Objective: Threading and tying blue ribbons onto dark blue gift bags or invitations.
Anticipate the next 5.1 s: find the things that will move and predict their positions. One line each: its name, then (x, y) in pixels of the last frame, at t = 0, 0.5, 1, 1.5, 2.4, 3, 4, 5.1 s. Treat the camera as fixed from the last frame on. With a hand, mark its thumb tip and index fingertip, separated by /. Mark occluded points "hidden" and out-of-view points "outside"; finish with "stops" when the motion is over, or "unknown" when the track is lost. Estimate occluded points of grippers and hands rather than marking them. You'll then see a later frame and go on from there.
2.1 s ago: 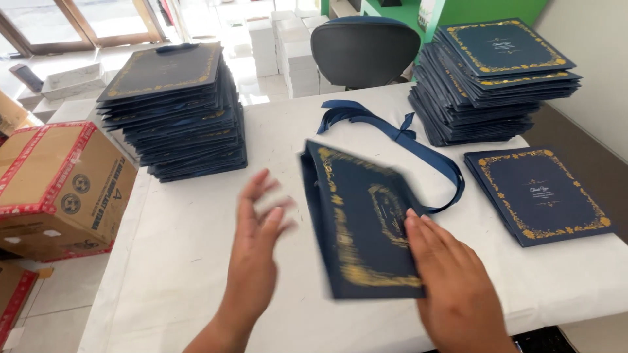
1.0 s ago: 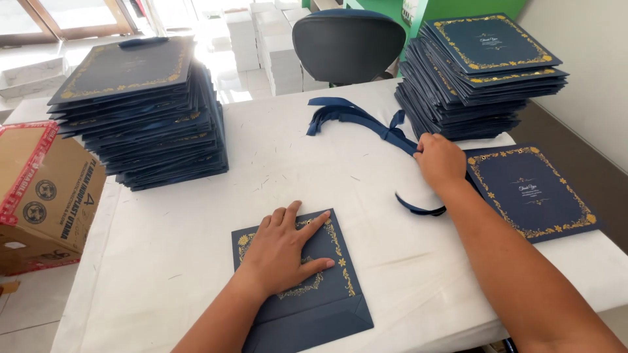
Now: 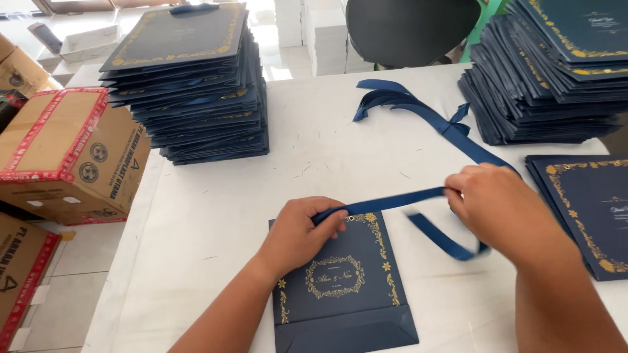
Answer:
left hand: (343, 212)/(346, 229) (354, 213)/(357, 217) (355, 226)/(356, 227) (349, 204)/(346, 196) (347, 209)/(346, 192) (348, 210)/(349, 207) (350, 214)/(350, 207) (348, 216)/(351, 211)
right hand: (449, 191)/(453, 202) (363, 209)/(354, 193) (361, 209)/(359, 204) (358, 215)/(358, 214) (363, 205)/(361, 204) (356, 210)/(353, 205) (359, 210)/(357, 209) (358, 215)/(352, 214)

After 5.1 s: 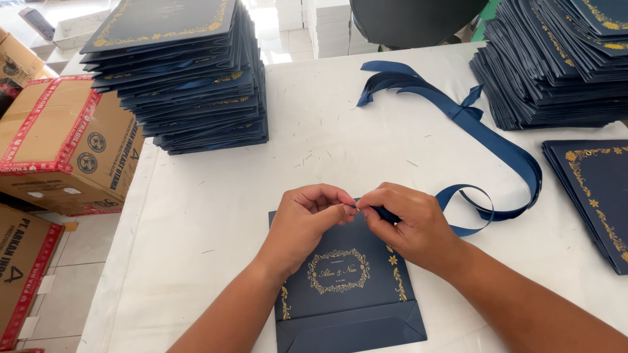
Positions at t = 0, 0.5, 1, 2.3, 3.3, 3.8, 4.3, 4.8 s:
navy gift bag with gold floral print: (342, 278) (342, 278) (342, 278) (342, 296) (363, 300) (367, 308) (355, 306) (356, 307)
left hand: (353, 209)/(356, 204) (348, 211)/(354, 207) (352, 206)/(354, 204) (343, 239)/(334, 214) (340, 229)/(354, 220) (333, 221)/(352, 215) (308, 185)/(303, 159) (319, 206)/(318, 203)
right hand: (364, 208)/(357, 207) (365, 209)/(358, 212) (366, 206)/(362, 208) (354, 223)/(360, 227) (354, 232)/(364, 238) (350, 238)/(344, 208) (355, 241)/(351, 201) (356, 242)/(350, 203)

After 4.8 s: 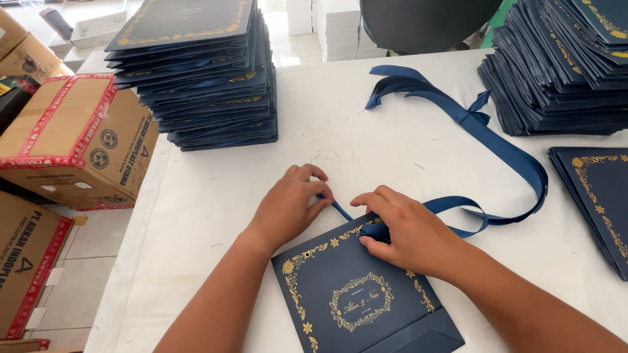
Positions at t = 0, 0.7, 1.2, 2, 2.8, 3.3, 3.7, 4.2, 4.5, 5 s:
navy gift bag with gold floral print: (363, 302) (349, 296) (353, 297) (388, 289) stops
single blue satin ribbon: (444, 203) (443, 198) (367, 186) (344, 208) (379, 206) (376, 211) (379, 214) (385, 209) stops
left hand: (328, 204)/(326, 201) (319, 181)/(328, 166) (343, 186)/(351, 192) (307, 160)/(334, 159) (363, 195)/(353, 206) (358, 192)/(350, 223) (373, 216)/(367, 191) (365, 215)/(361, 196) (362, 209)/(361, 195) (355, 206)/(357, 185)
right hand: (364, 240)/(358, 202) (389, 225)/(370, 191) (356, 243)/(366, 242) (421, 188)/(407, 185) (375, 204)/(380, 172) (364, 216)/(365, 198) (372, 206)/(374, 203) (367, 212)/(375, 196) (364, 217)/(368, 188) (372, 207)/(370, 196)

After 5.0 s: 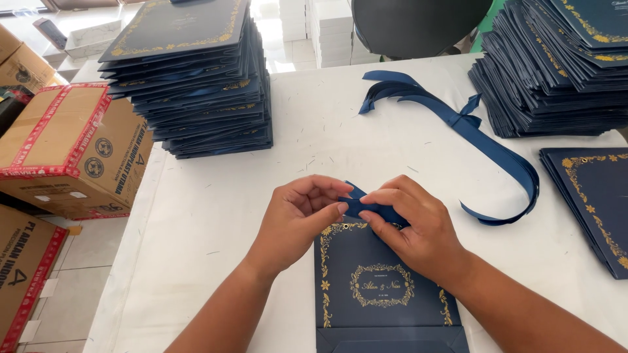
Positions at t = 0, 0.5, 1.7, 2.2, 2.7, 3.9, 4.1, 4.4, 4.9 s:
navy gift bag with gold floral print: (385, 291) (385, 291) (385, 291) (385, 291) (385, 291) (385, 291) (386, 294) (390, 295) (397, 296)
single blue satin ribbon: (381, 213) (376, 212) (385, 246) (383, 250) (379, 250) (381, 253) (383, 269) (390, 287) (394, 297)
left hand: (349, 209)/(351, 188) (345, 201)/(347, 179) (352, 208)/(356, 202) (357, 210)/(360, 205) (354, 215)/(361, 210) (359, 216)/(357, 197) (344, 240)/(338, 222) (343, 227)/(347, 226) (324, 215)/(353, 230)
right hand: (365, 210)/(364, 199) (366, 206)/(364, 197) (364, 206)/(360, 207) (365, 211)/(365, 211) (363, 207)/(357, 210) (366, 209)/(366, 211) (359, 223)/(362, 226) (357, 232)/(363, 238) (363, 236)/(368, 242)

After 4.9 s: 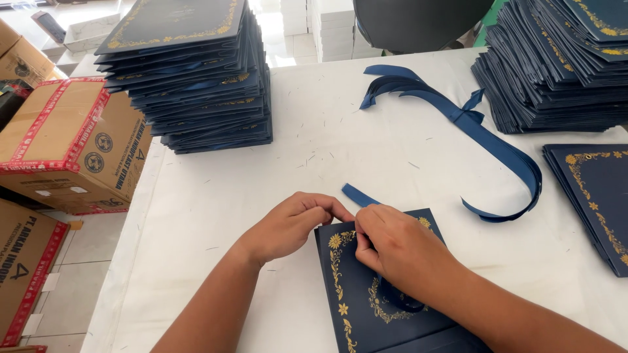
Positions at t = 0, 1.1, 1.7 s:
single blue satin ribbon: (394, 294) (357, 208) (379, 246)
left hand: (325, 212)/(354, 227) (336, 243)/(342, 244) (314, 227)/(322, 203)
right hand: (364, 233)/(369, 239) (346, 253)/(355, 259) (362, 190)/(375, 213)

